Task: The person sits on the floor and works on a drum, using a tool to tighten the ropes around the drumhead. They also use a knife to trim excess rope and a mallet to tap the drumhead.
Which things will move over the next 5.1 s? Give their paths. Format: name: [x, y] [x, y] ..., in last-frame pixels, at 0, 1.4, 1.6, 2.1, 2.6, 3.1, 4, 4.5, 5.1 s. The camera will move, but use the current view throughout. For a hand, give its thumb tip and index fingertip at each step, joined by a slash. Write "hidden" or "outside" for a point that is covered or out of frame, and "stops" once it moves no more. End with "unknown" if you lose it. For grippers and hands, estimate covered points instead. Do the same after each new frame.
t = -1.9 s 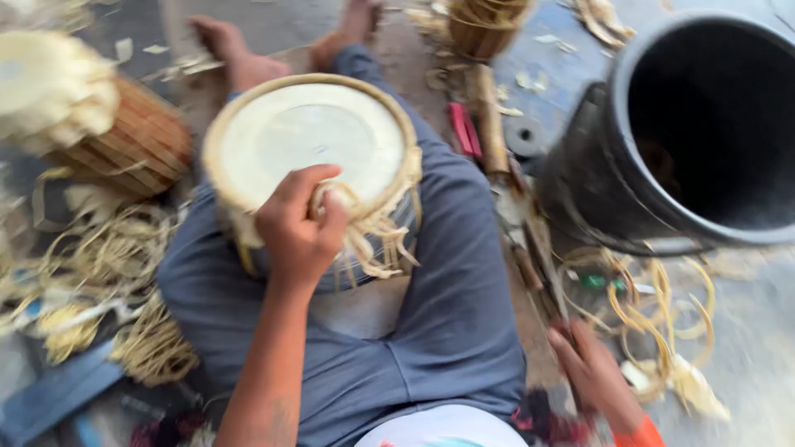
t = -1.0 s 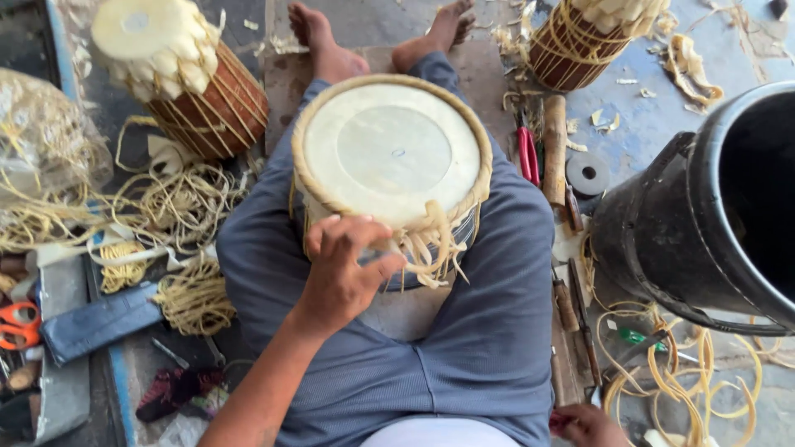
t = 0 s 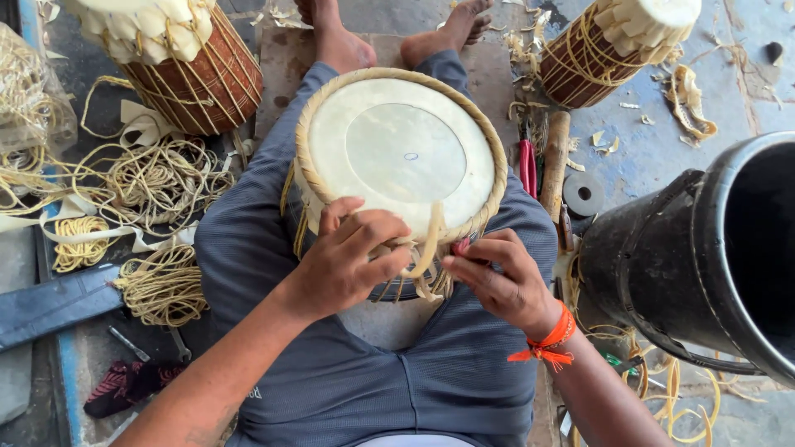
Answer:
steel drum with hide head and lacing: [400, 176] [395, 194] [391, 193] [353, 168] [363, 163] [377, 169] [360, 175] [360, 175] [372, 191]
long awl with wooden handle: hidden hidden hidden hidden hidden hidden [498, 331] [467, 325] [455, 301]
small dark red cloth: [462, 250] outside outside [640, 398] [551, 373] [548, 331] stops
left hand: [400, 262]/[404, 259] [409, 307]/[420, 288] [406, 296]/[413, 280] [387, 274]/[398, 261] [391, 232]/[404, 217] [314, 165]/[333, 138] [405, 200]/[406, 174] [404, 200]/[411, 171] [420, 277]/[438, 230]
right hand: [457, 273]/[446, 258] [533, 446]/[510, 439] outside [624, 346]/[605, 346] [512, 385]/[519, 370] [509, 400]/[518, 371] [507, 386]/[512, 336] [476, 369]/[480, 324] [438, 340]/[451, 299]

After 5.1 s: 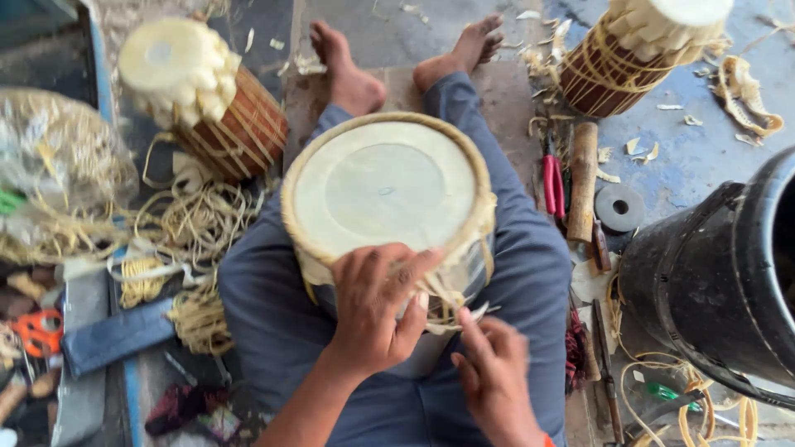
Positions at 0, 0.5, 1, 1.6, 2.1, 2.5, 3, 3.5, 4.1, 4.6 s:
steel drum with hide head and lacing: [389, 214] [412, 222] [400, 225] [400, 225] [400, 225] [400, 225] [400, 225] [394, 225] [383, 218] [394, 213]
long awl with wooden handle: [465, 318] [464, 347] [464, 347] [464, 347] [464, 347] [464, 347] [464, 347] [464, 347] [564, 428] outside
small dark red cloth: [575, 350] [575, 350] [575, 350] [575, 350] [575, 350] [575, 350] [575, 350] [575, 350] [575, 350] [609, 344]
left hand: [421, 293]/[432, 248] [408, 327]/[420, 315] [486, 435]/[500, 404] [416, 240]/[412, 238] [418, 232]/[410, 232] [421, 233]/[412, 237] [430, 245]/[418, 239] [406, 239]/[395, 237] [388, 188]/[382, 191] [412, 263]/[405, 259]
right hand: [457, 358]/[463, 316] [458, 393]/[449, 369] [495, 411]/[521, 400] [477, 244]/[496, 249] [436, 236]/[428, 219] [435, 239]/[429, 222] [441, 235]/[438, 224] [470, 286]/[485, 285] [565, 433]/[572, 405] [588, 360]/[592, 341]

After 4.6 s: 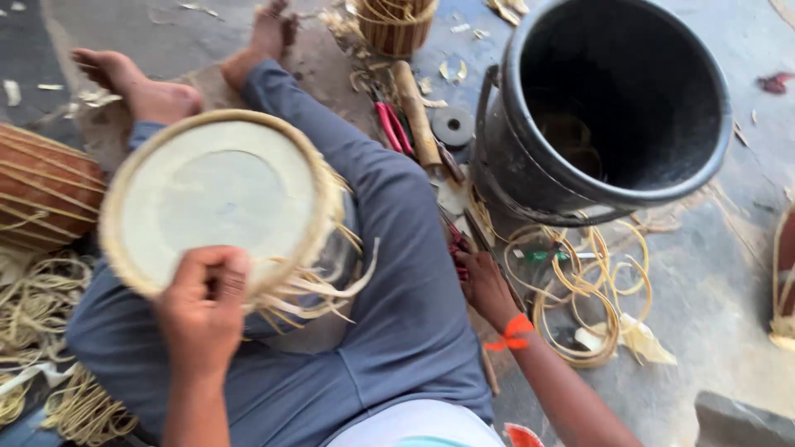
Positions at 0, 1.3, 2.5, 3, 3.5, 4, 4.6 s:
steel drum with hide head and lacing: [230, 223] [258, 233] [249, 231] [245, 228] [226, 211] [220, 201] [260, 225]
small dark red cloth: [457, 255] outside [257, 316] [240, 303] [226, 293] [185, 258] outside
left hand: [241, 257]/[234, 256] [205, 300]/[224, 288] [280, 330]/[273, 331] [272, 326]/[251, 306] [210, 278]/[185, 252] [198, 248]/[170, 223] [247, 310]/[229, 285]
right hand: [467, 278]/[464, 262] [288, 306]/[275, 326] [355, 272]/[353, 260] [303, 314]/[297, 307] [296, 259]/[274, 251] [250, 233]/[222, 236] [363, 327]/[365, 327]

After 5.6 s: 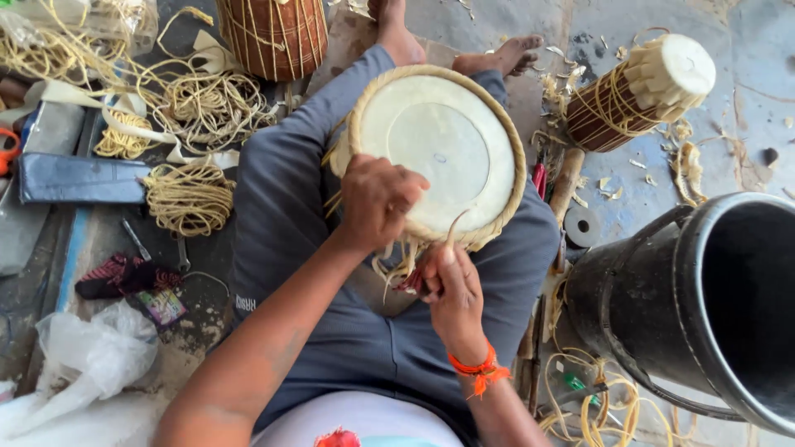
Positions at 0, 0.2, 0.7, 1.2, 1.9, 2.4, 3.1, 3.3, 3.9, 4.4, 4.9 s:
steel drum with hide head and lacing: [430, 168] [433, 164] [425, 162] [434, 168] [438, 182] [452, 161] [433, 129] [434, 140] [427, 126] [424, 146] [433, 140]
small dark red cloth: [411, 281] [425, 292] [590, 308] hidden hidden [529, 299] hidden hidden hidden hidden hidden
left hand: [419, 189]/[424, 181] [408, 172]/[418, 179] [414, 270]/[397, 273] [429, 294]/[408, 315] [455, 192]/[445, 194] [418, 230]/[403, 239] [408, 252]/[405, 262] [405, 202]/[402, 215] [407, 165]/[406, 161] [368, 253]/[368, 266] [440, 150]/[421, 159]
right hand: [452, 248]/[437, 272] [463, 246]/[454, 276] [593, 315]/[585, 302] [391, 295]/[396, 265] [478, 236]/[464, 278] [600, 298]/[576, 299] [437, 231]/[429, 212] [414, 230]/[402, 230] [531, 264]/[503, 258] [395, 245]/[368, 212] [448, 191]/[434, 231]

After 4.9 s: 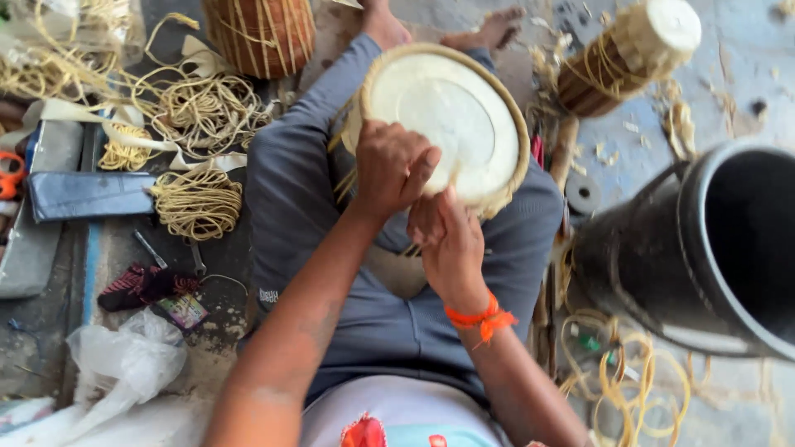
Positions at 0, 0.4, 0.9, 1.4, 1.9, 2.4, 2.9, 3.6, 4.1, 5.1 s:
steel drum with hide head and lacing: [435, 143] [441, 154] [447, 142] [457, 148] [389, 131] [511, 154] [414, 148] [393, 145] [435, 164] [468, 118]
left hand: [443, 152]/[424, 162] [452, 174]/[422, 187] [434, 243]/[421, 246] [440, 234]/[457, 256] [329, 130]/[320, 143] [439, 172]/[436, 171] [434, 228]/[426, 222] [431, 221]/[432, 217] [260, 109]/[252, 113] [341, 253]/[334, 256]
right hand: [453, 191]/[444, 230] [462, 256]/[449, 284] [439, 283]/[471, 252] [447, 342]/[439, 329] [530, 372]/[522, 350] [542, 288]/[593, 261] [452, 243]/[473, 217] [493, 244]/[512, 216] [468, 250]/[478, 234] [424, 231]/[432, 197]

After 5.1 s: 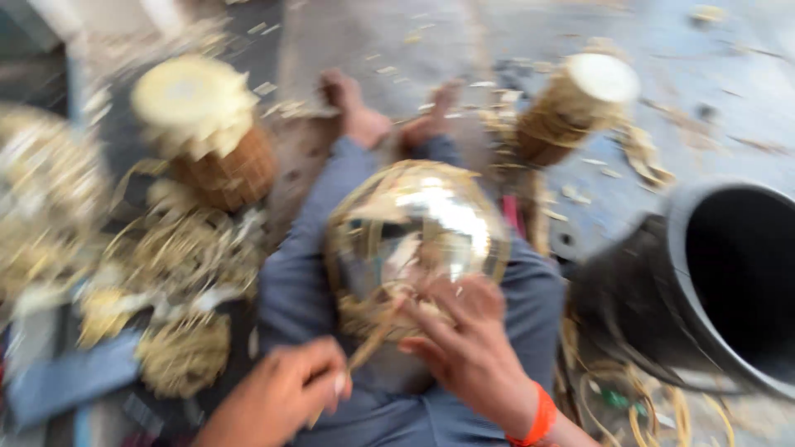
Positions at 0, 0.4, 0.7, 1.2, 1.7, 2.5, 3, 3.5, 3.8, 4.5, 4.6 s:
steel drum with hide head and lacing: [417, 255] [443, 263] [443, 263] [443, 263] [449, 254] [455, 247] [448, 245] [440, 232] [432, 232] [448, 231] [425, 237]
short thin tan stick: [368, 345] [426, 427] [438, 369] [447, 336] [444, 337] [437, 337] [413, 347] [404, 344] [400, 345] [385, 342] [391, 344]
left hand: [338, 379]/[331, 383] [367, 410]/[376, 417] [405, 375]/[408, 362] [419, 344]/[419, 335] [419, 346]/[415, 341] [433, 392]/[410, 364] [434, 336]/[445, 355] [439, 346]/[446, 358] [435, 350]/[437, 347] [422, 353]/[421, 338] [417, 353]/[414, 344]
right hand: [411, 345]/[410, 313] [473, 428]/[470, 443] [469, 385]/[465, 368] [471, 345]/[474, 323] [439, 315]/[439, 300] outside [464, 437]/[459, 408] [447, 339]/[458, 329] [451, 348]/[459, 338] [434, 335]/[434, 317] [486, 335]/[488, 318]

